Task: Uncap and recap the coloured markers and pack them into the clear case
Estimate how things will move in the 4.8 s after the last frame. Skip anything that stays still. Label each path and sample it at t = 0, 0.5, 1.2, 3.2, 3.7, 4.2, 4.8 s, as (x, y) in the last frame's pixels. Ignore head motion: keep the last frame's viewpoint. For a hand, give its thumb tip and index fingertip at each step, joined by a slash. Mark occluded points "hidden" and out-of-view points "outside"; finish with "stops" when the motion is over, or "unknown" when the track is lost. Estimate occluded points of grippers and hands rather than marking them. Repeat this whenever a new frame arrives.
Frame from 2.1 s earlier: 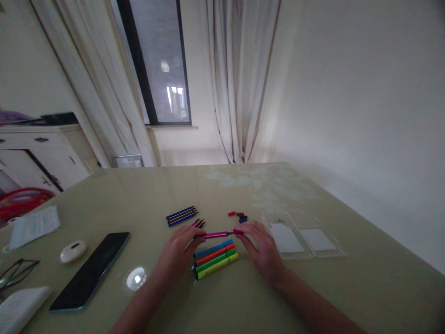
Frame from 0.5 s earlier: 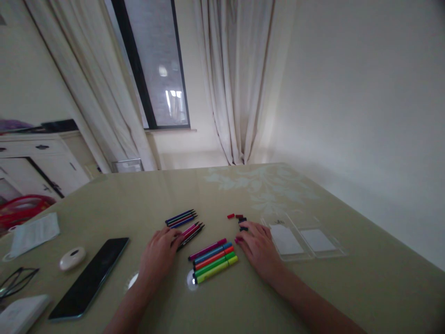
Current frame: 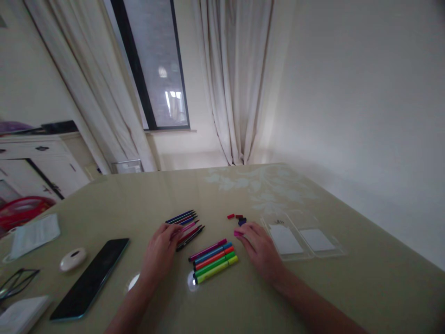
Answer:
pink marker: (186, 228) (212, 241) (212, 249) stops
pink marker cap: (238, 234) (235, 239) (232, 243) (221, 240) stops
red marker cap: (231, 216) (231, 216) (231, 216) (233, 235) stops
left hand: (182, 231)/(185, 231) (205, 242)/(210, 241) (214, 247)/(218, 247) unknown
right hand: (238, 235)/(234, 234) (234, 240)/(231, 239) (231, 245)/(229, 243) (231, 238)/(229, 237) stops

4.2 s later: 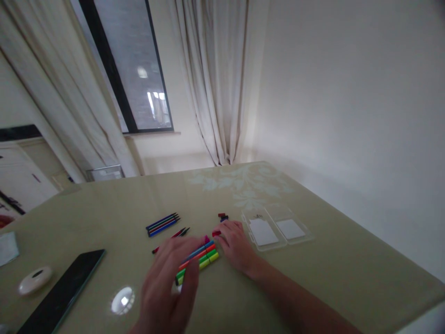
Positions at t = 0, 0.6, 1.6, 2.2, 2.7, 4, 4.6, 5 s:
red marker: (174, 237) (174, 233) (196, 246) (193, 240) (193, 240) (185, 245) stops
red marker cap: (216, 233) (214, 234) (213, 242) (204, 235) stops
left hand: (190, 268)/(190, 252) (172, 234)/(173, 235) (194, 247)/(201, 246) (190, 244)/(192, 244) (188, 244)/(193, 243) unknown
right hand: (216, 236)/(212, 235) (213, 236)/(210, 236) (208, 243)/(205, 241) (221, 224)/(217, 223) (225, 224)/(221, 223) (222, 228)/(219, 217) stops

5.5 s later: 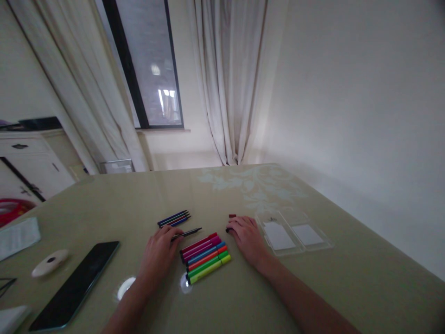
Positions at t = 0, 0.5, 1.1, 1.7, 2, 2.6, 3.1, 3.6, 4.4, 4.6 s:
black marker: (188, 233) (204, 235) (206, 240) (195, 235) (203, 239) (201, 242) stops
purple marker: (172, 216) (172, 216) (172, 216) (172, 216) (172, 216) (172, 216) (172, 216) (175, 216) (162, 224) (176, 221)
dark blue marker: (178, 223) (178, 223) (178, 223) (178, 223) (178, 223) (177, 223) (178, 229) (172, 235) stops
black marker cap: (229, 229) (227, 228) (222, 236) (204, 229) (211, 232) (214, 234) stops
left hand: (181, 235)/(183, 235) (195, 240)/(198, 238) (201, 244)/(206, 240) (187, 236)/(189, 235) (197, 240)/(200, 239) (168, 230)/(170, 224) (169, 229)/(171, 224) (161, 226)/(168, 218) (152, 225)/(156, 224) (170, 221)/(170, 218)
right hand: (232, 226)/(226, 229) (228, 228)/(224, 229) (225, 234)/(222, 234) (242, 217)/(235, 215) (240, 225)/(237, 223) (237, 229)/(232, 229) (238, 230)/(230, 226) (236, 231)/(229, 227) (234, 231)/(229, 226) (230, 228)/(227, 226)

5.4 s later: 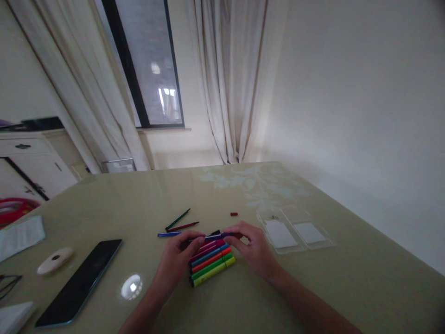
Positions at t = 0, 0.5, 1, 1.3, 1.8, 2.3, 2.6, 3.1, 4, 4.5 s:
purple marker: (211, 238) (216, 241) (217, 244) (214, 247) (213, 252) (214, 253) (213, 254) (213, 253) (200, 254) (200, 254)
dark blue marker: (169, 235) (169, 235) (169, 235) (169, 235) (169, 235) (169, 235) (169, 235) (169, 235) (189, 229) (209, 241)
blue marker cap: (241, 226) (241, 226) (241, 226) (241, 226) (241, 226) (241, 226) (241, 226) (241, 228) (235, 225) (229, 233)
left hand: (204, 237)/(204, 237) (207, 242)/(208, 244) (212, 254)/(218, 242) (213, 253)/(220, 241) (215, 258)/(218, 250) (215, 258)/(215, 251) (214, 260)/(214, 251) (205, 246)/(212, 239) (185, 233)/(189, 231) (204, 244)/(208, 243)
right hand: (225, 237)/(223, 233) (224, 241)/(219, 238) (221, 245)/(216, 238) (220, 245)/(216, 241) (215, 253)/(211, 248) (214, 251)/(213, 259) (214, 254)/(212, 261) (240, 225)/(236, 226) (233, 229)/(231, 228) (225, 235)/(223, 236)

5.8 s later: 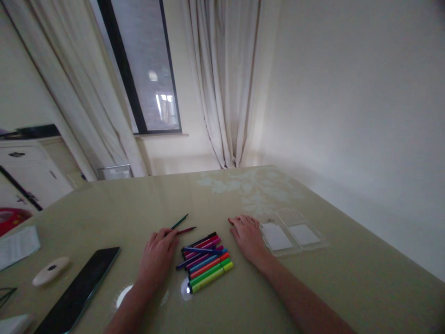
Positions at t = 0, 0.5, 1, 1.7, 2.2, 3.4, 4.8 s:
brown marker: (185, 231) (199, 235) (208, 241) (204, 248) (204, 248) hidden (170, 278)
dark green marker: (179, 222) (179, 222) (179, 222) (178, 222) (178, 225) (210, 244) (208, 237)
brown marker cap: (231, 220) (224, 228) (223, 235) (219, 238) hidden hidden hidden
dark green marker cap: hidden hidden hidden hidden (240, 233) (226, 240) (224, 231)
left hand: (177, 236)/(180, 231) (191, 239)/(194, 237) (200, 245)/(205, 244) (169, 235)/(172, 225) (173, 230)/(173, 229) (199, 247)/(202, 246) (178, 270)/(170, 267)
right hand: (234, 227)/(229, 222) (225, 231)/(221, 230) (222, 238)/(217, 238) (225, 230)/(219, 231) (245, 233)/(238, 236) (224, 240)/(218, 239) (228, 232)/(222, 229)

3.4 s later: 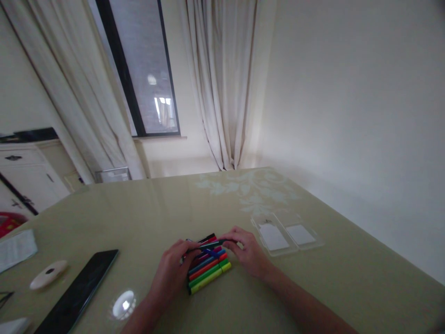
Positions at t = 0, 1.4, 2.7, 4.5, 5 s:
magenta marker: (201, 258) (201, 258) (208, 252) (208, 249) (213, 244)
pink marker: (199, 253) (199, 253) (205, 248) (207, 245) (213, 240)
red marker: (208, 242) (208, 242) (203, 244) (221, 256) (227, 246)
black marker: (204, 239) (204, 239) (203, 241) (215, 248) hidden
purple marker: (200, 260) (195, 257) (210, 256) (215, 260) hidden
dark blue marker: (210, 252) (210, 252) (199, 235) (211, 243) (209, 241)
dark green marker: (209, 245) (207, 238) (203, 238) (202, 237) (206, 233)
light blue marker: (207, 263) (207, 263) (209, 265) (212, 258) (218, 249)
orange marker: (209, 267) (209, 267) (210, 271) (214, 264) (219, 254)
green marker: (210, 272) (210, 272) (211, 277) (214, 269) (220, 258)
yellow-green marker: (211, 277) (211, 277) (213, 282) (215, 275) (221, 263)
dark green marker cap: (224, 241) (222, 232) (210, 234) hidden hidden
left hand: (198, 249)/(201, 248) (177, 273)/(169, 270) (200, 254)/(200, 235) (194, 241)/(188, 226) (228, 257)/(209, 231)
right hand: (222, 241)/(216, 240) (226, 233)/(220, 230) (218, 237)/(213, 236) (221, 226)/(215, 222) (233, 216)/(226, 212)

